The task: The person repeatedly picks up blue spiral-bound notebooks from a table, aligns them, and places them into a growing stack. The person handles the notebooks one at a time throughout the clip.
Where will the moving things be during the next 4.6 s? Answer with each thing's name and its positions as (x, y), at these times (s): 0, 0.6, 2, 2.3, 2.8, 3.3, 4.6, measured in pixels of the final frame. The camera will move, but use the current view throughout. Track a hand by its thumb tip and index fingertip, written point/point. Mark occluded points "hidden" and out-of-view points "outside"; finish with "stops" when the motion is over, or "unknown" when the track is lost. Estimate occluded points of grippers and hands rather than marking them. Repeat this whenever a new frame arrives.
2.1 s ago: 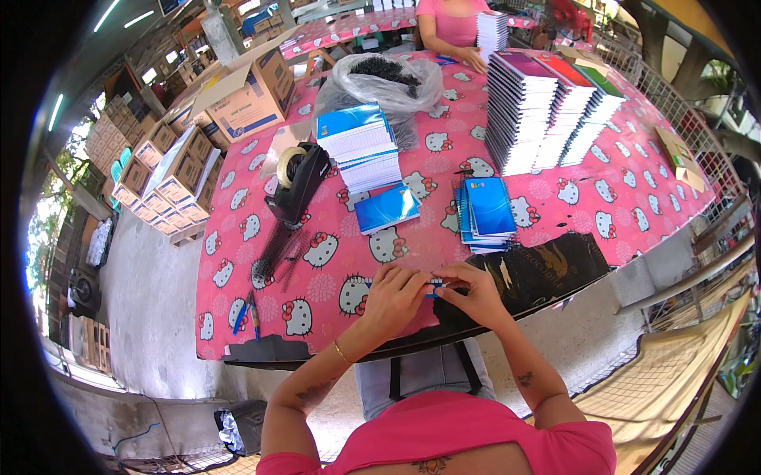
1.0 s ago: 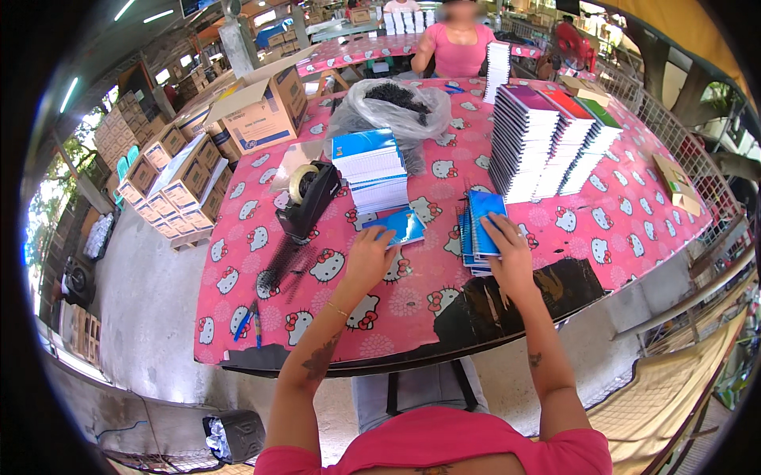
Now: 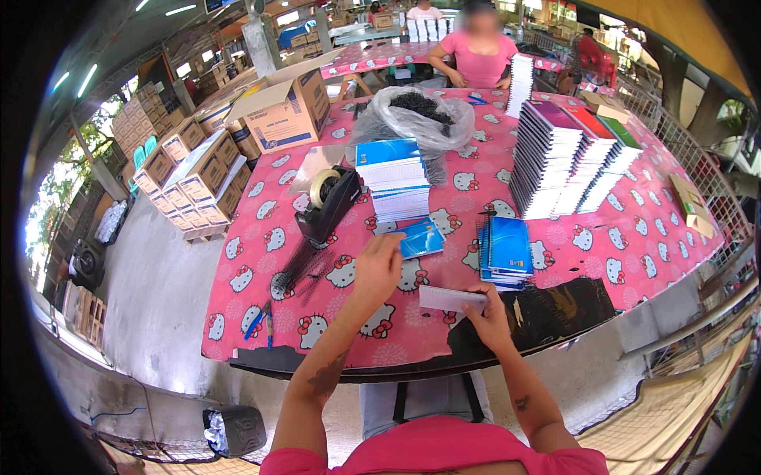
small blue notebook: (452, 299) (441, 303) (433, 305) (433, 307) (432, 306) (434, 308) (440, 304)
thin black spiral coil: hidden hidden (324, 265) (327, 272) (359, 298) (362, 296) (376, 268)
left hand: (397, 253)/(402, 239) (427, 306)/(431, 281) (331, 266)/(339, 276) (331, 269)/(334, 279) (386, 305)/(384, 295) (387, 301)/(388, 292) (426, 335)/(407, 298)
right hand: (464, 306)/(470, 291) (449, 308)/(452, 294) (444, 309)/(440, 298) (442, 311)/(437, 300) (443, 311)/(439, 299) (444, 312)/(440, 300) (447, 307)/(445, 294)

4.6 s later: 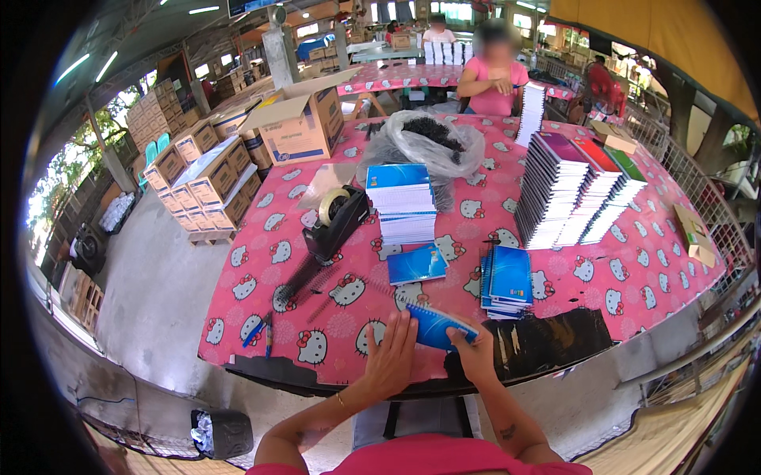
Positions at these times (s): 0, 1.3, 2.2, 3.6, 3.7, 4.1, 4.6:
small blue notebook: (440, 328) (442, 327) (443, 339) (511, 271) stops
small blue notebook: (416, 265) (416, 265) (416, 265) (417, 261) (414, 260) (443, 331) (446, 328)
thin black spiral coil: (380, 289) (394, 303) hidden hidden hidden hidden hidden
left hand: (424, 357)/(409, 320) (451, 363)/(440, 313) (447, 338)/(445, 326) (414, 284)/(423, 271) (412, 282)/(420, 267) (425, 306)/(433, 293) (397, 283)/(403, 268)
right hand: (447, 331)/(446, 319) (443, 331)/(442, 309) (441, 344)/(442, 328) (517, 269)/(544, 248) (511, 271)/(537, 245) (453, 336)/(457, 321) (464, 328)/(466, 320)

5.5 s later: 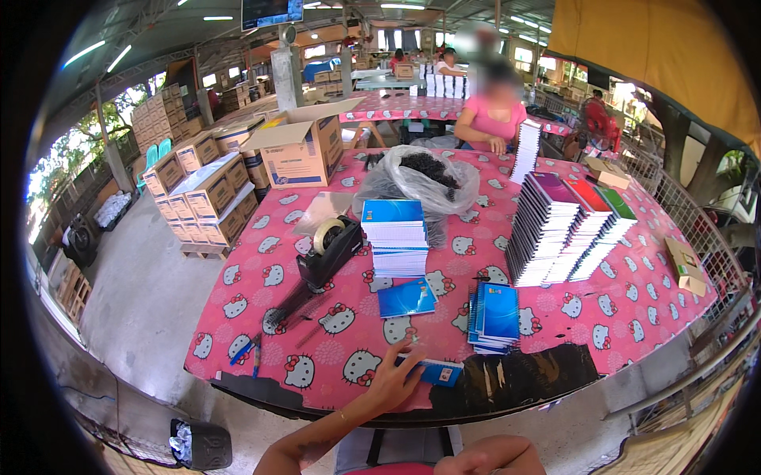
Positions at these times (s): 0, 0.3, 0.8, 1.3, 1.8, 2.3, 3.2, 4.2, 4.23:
small blue notebook: (433, 372) (432, 371) (431, 372) (431, 371) (431, 369) (424, 363) (422, 361) (421, 368) (421, 367)
left hand: (421, 370)/(422, 356) (420, 370)/(420, 357) (417, 371)/(419, 357) (414, 371)/(420, 357) (411, 367)/(420, 353) (404, 367)/(408, 348) (380, 359)/(380, 351) (408, 372)/(399, 341) (410, 377)/(400, 345)
right hand: (485, 450)/(498, 449) (462, 454)/(481, 449) (408, 474)/(382, 451) (424, 444)/(433, 423) (437, 457)/(430, 445) (429, 365)/(437, 348) (431, 368)/(427, 355) stops

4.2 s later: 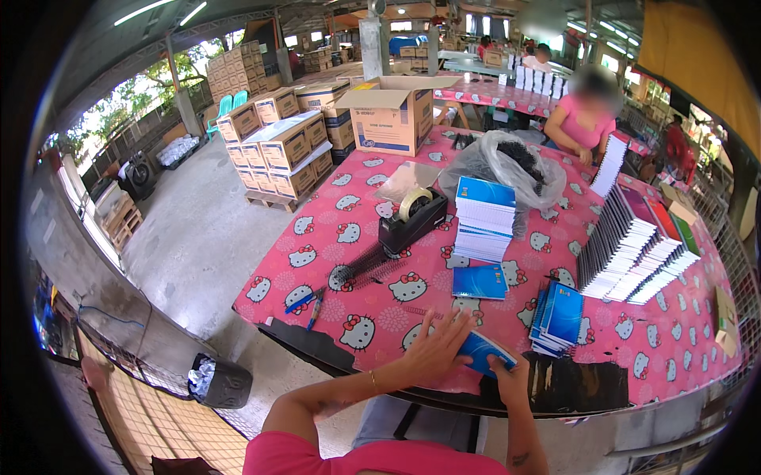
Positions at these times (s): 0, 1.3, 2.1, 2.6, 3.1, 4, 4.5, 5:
small blue notebook: (482, 353) (484, 355) (481, 354) (486, 358) (489, 357) (489, 359) (498, 350) (566, 304)
left hand: (469, 360)/(469, 326) (478, 377)/(483, 334) (484, 379)/(492, 344) (482, 368)/(489, 352) (486, 355)/(491, 346) (488, 355)/(488, 347) (494, 350)/(504, 339) (468, 296)/(479, 284)
right hand: (490, 358)/(491, 347) (482, 360)/(481, 346) (481, 359)/(482, 345) (478, 364)/(477, 353) (492, 367)/(498, 351) (501, 361)/(502, 356) (505, 348)/(511, 340) (534, 331)/(553, 309)

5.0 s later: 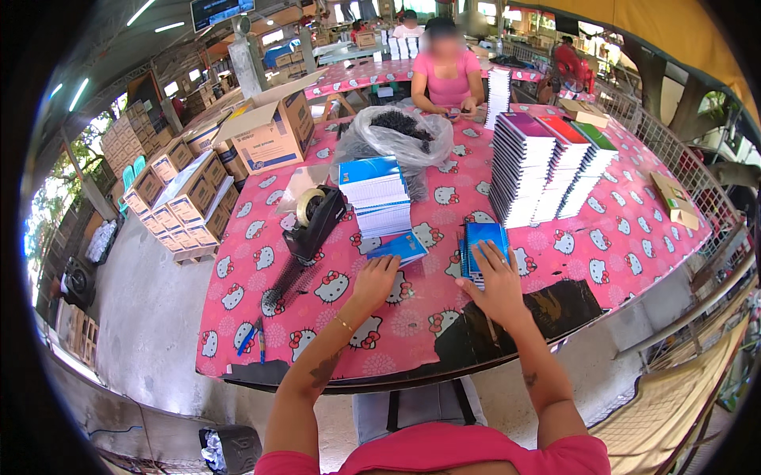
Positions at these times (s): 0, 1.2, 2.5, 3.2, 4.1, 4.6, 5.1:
small blue notebook: (397, 249) (420, 321) (423, 324) stops
left hand: (391, 274)/(397, 259) (308, 286)/(305, 277) (403, 328)/(395, 297) (404, 329)/(402, 318) (416, 327)/(399, 288) (435, 338)/(418, 296) (435, 344)/(429, 315)
right hand: (465, 283)/(474, 255) (431, 329)/(427, 316) (431, 328)/(429, 315) (433, 334)/(429, 322) (428, 332)/(427, 316) (425, 332)/(428, 302) (427, 330)/(431, 299)

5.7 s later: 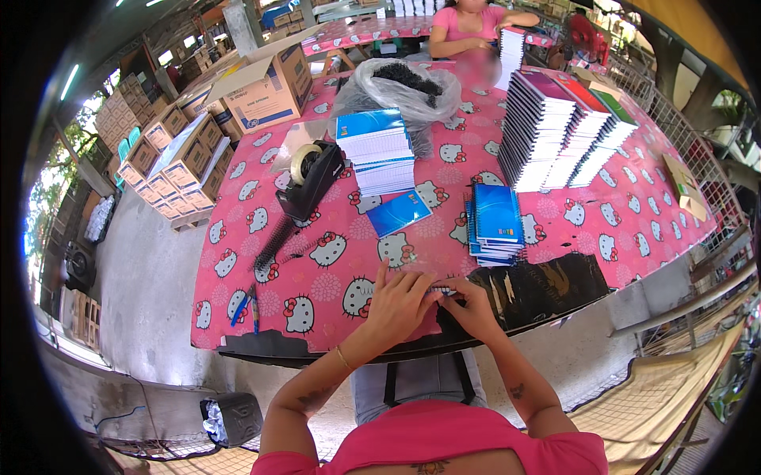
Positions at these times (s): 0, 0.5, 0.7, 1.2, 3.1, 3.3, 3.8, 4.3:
small blue notebook: (436, 291) (437, 292) (437, 295) (480, 251) (500, 216) stops
small blue notebook: (398, 213) (398, 213) (398, 213) (398, 213) (427, 295) (425, 294) (424, 283) (424, 284)
left hand: (436, 292)/(432, 280) (433, 292)/(432, 282) (433, 294)/(432, 284) (433, 219)/(431, 201) (361, 262)/(354, 245) (327, 239)/(323, 230) (381, 282)/(380, 273) (384, 278)/(387, 265)
right hand: (442, 299)/(438, 283) (453, 289)/(449, 281) (447, 290)/(447, 284) (486, 247)/(498, 220) (438, 297)/(438, 286) (438, 295)/(437, 284) (434, 287)/(431, 274) (433, 288)/(430, 278)

